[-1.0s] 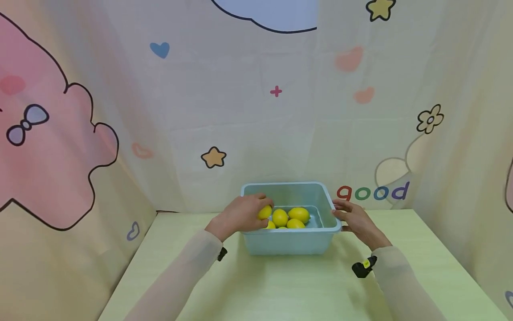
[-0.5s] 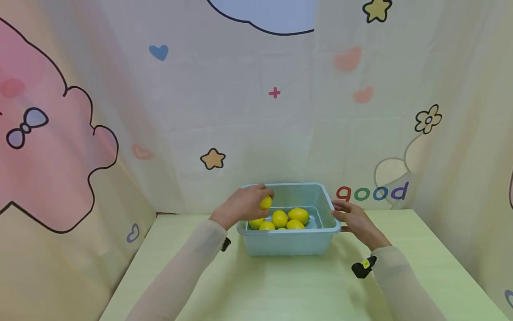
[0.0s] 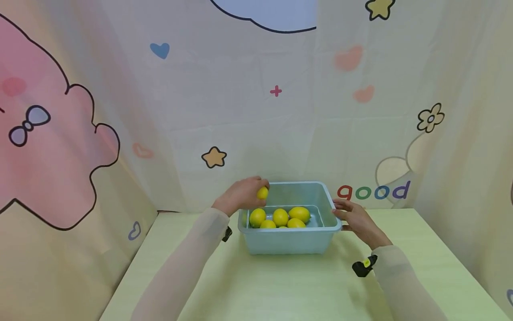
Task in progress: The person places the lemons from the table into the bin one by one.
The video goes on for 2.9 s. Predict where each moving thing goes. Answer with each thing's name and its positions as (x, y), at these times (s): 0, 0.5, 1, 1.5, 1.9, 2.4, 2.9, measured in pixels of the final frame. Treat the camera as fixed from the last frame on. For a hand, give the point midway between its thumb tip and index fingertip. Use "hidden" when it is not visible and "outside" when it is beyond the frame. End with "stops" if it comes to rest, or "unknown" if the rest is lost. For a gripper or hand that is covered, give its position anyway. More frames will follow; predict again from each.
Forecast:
yellow lemon: (262, 193) (263, 189) (264, 193) (257, 204) (258, 218) stops

